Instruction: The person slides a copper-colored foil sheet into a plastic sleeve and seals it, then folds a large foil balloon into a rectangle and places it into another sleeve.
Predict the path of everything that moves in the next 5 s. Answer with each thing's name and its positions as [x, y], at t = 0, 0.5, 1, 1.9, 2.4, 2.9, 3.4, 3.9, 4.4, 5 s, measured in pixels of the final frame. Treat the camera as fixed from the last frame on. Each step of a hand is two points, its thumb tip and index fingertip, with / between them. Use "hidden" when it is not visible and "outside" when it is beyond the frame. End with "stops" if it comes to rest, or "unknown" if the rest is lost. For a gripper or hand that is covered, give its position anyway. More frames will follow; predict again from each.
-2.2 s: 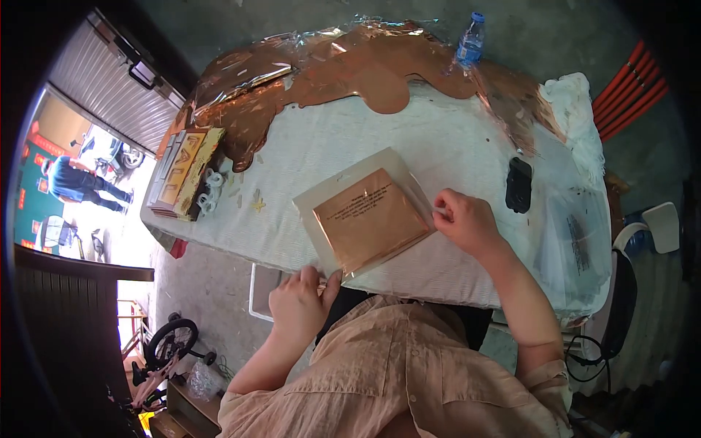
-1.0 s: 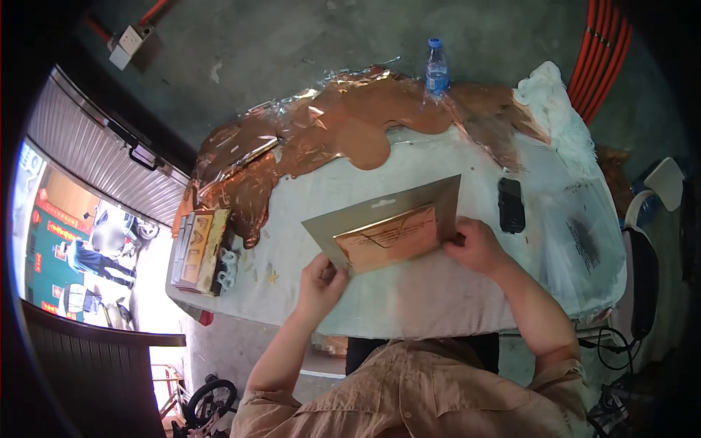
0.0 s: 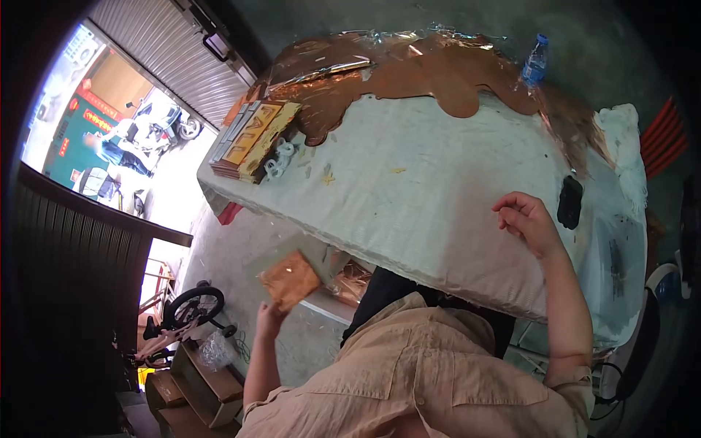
packaged copper foil with backing card: [289, 278] [343, 284] stops
copper foil letter A balloon: [321, 109] [321, 109] [321, 109] [328, 108] [306, 53] [243, 46] [420, 164] [440, 208] [441, 217] [430, 209]
left hand: [283, 309]/[277, 296] [326, 262]/[324, 264] [324, 244]/[332, 247] [317, 96]/[314, 94] [282, 23]/[279, 22] [338, 50]/[341, 30] [421, 275]/[424, 269] [360, 240]/[374, 225] [408, 198]/[416, 187] [377, 206]/[380, 199]
right hand: [501, 212]/[495, 209] [506, 203]/[499, 201] [469, 235]/[464, 224] [348, 117]/[350, 104] [327, 127]/[331, 118] [346, 115]/[347, 91] [474, 154]/[475, 153] [486, 209]/[487, 188] [410, 111]/[408, 97] [399, 97]/[400, 96]

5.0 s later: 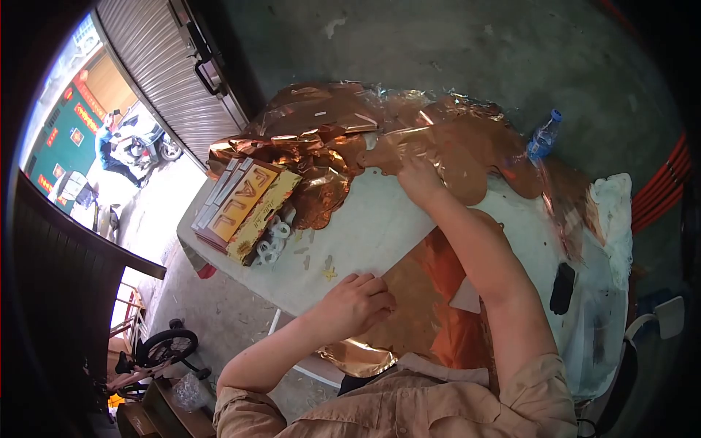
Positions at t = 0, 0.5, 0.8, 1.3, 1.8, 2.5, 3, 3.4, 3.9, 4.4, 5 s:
copper foil letter A balloon: [429, 301] [436, 298] [443, 301] [390, 316] [390, 316] [390, 316] [390, 316] [390, 316] [390, 316] [395, 314] [466, 320]
copper foil letter L balloon: [455, 153] [454, 144] [474, 155] [557, 124] [612, 152] [456, 311] [458, 308] [458, 308] [458, 308] [464, 300] [466, 290]
left hand: [385, 313]/[389, 306] [381, 312]/[385, 306] [379, 322]/[382, 313] [344, 259]/[342, 254] [442, 296]/[450, 261] [431, 292]/[445, 262] [421, 295]/[431, 260] [418, 295]/[429, 257] [442, 272]/[446, 253] [444, 274]/[451, 255] [442, 274]/[452, 253]
right hand: [406, 175]/[406, 172] [411, 150]/[418, 159] [480, 141]/[483, 150] [602, 97]/[598, 81] [646, 172]/[648, 139] [485, 361]/[472, 341] [460, 286]/[474, 249] [456, 290]/[469, 252] [455, 293]/[469, 255] [500, 291]/[504, 280] [561, 231]/[564, 223]

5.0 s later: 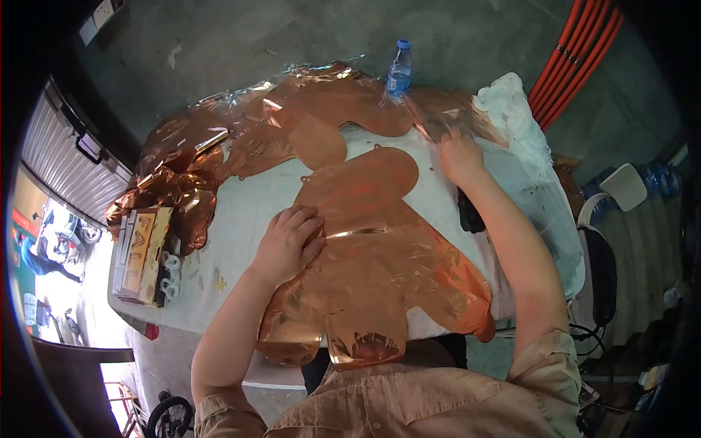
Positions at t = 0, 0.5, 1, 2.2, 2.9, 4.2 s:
copper foil letter A balloon: [378, 279] [378, 279] [378, 279] [378, 279] [378, 279] [368, 262]
left hand: [319, 242]/[320, 218] [319, 243]/[321, 218] [320, 242]/[322, 219] [320, 241]/[322, 221] [318, 235]/[321, 212] [334, 287]/[332, 265]
right hand: [446, 149]/[446, 140] [448, 149]/[452, 148] [468, 165]/[469, 166] [542, 259]/[540, 252] [385, 296]/[373, 261] [489, 305]/[482, 289]

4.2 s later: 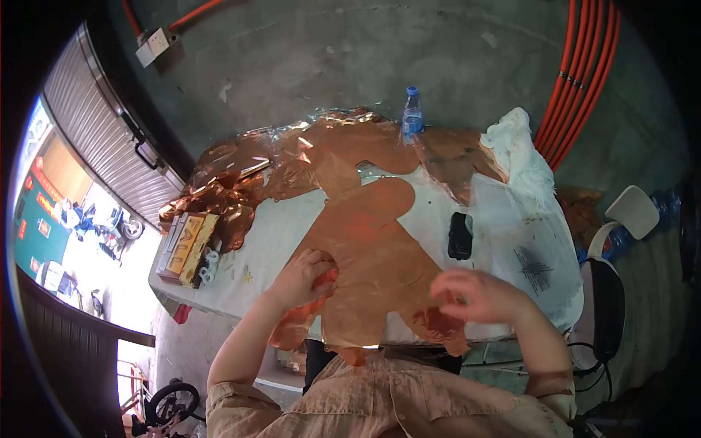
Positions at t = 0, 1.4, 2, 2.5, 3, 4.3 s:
copper foil letter A balloon: [372, 279] [352, 280] [336, 269] stops
wrapped stack of copper foil balloons: [230, 162] [230, 162] [230, 162] [226, 159] [228, 159] [221, 144]
left hand: [331, 288]/[333, 271] [308, 257]/[313, 242] [258, 157]/[265, 162] [242, 157]/[243, 156] [244, 166]/[248, 164] [235, 151]/[230, 151]
right hand: [444, 311]/[441, 297] [371, 188]/[379, 164] [345, 224]/[347, 197] [345, 223]/[347, 197] unknown

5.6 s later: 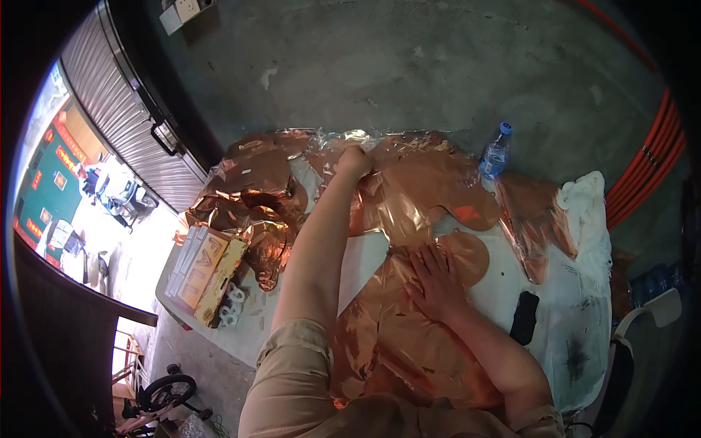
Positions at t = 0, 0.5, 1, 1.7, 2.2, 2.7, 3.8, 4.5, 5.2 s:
copper foil balloons in clear plastic sleeve: [378, 162] [405, 161] [360, 123] [405, 186] [405, 188] [385, 168] [376, 310] [496, 364] [508, 388]
left hand: [371, 159]/[365, 160] [374, 131]/[369, 129] [304, 113]/[298, 111] [380, 239]/[391, 226] [381, 239]/[391, 225] [333, 158]/[337, 146] [362, 243]/[374, 237] [525, 322]/[505, 300] [513, 383]/[492, 373]

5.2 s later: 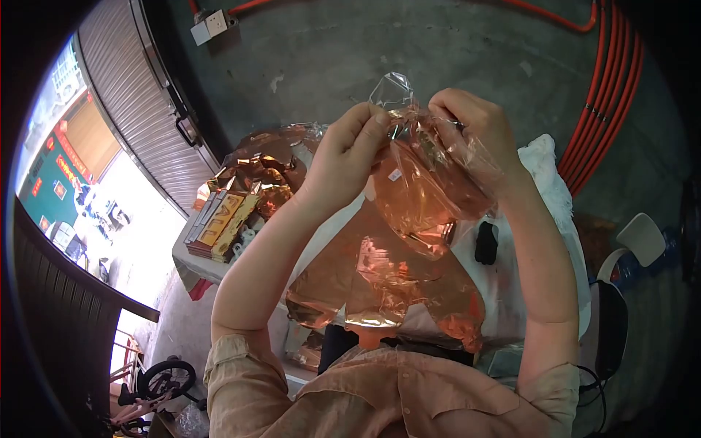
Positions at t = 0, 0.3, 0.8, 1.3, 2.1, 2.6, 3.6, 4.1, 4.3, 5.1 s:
copper foil balloons in clear plastic sleeve: [425, 181] [416, 181] [421, 191] [420, 188] [425, 189] [418, 180] [412, 187] [419, 187] [428, 189] [417, 193]
left hand: [385, 117]/[387, 133] [376, 129]/[383, 143] [385, 116]/[391, 133] [388, 110]/[395, 128] [378, 139]/[381, 157] [381, 194]/[364, 129] [376, 192]/[381, 175] [383, 196]/[391, 175] [392, 199]/[399, 171] [312, 202]/[314, 199]
right hand: [437, 111]/[439, 109] [430, 112]/[431, 111] [417, 119]/[409, 123] [416, 118]/[415, 119] [445, 93]/[437, 102] [444, 90]/[428, 96] [455, 210]/[452, 181] [449, 190]/[447, 174] [451, 179]/[453, 168] [496, 168]/[479, 159]

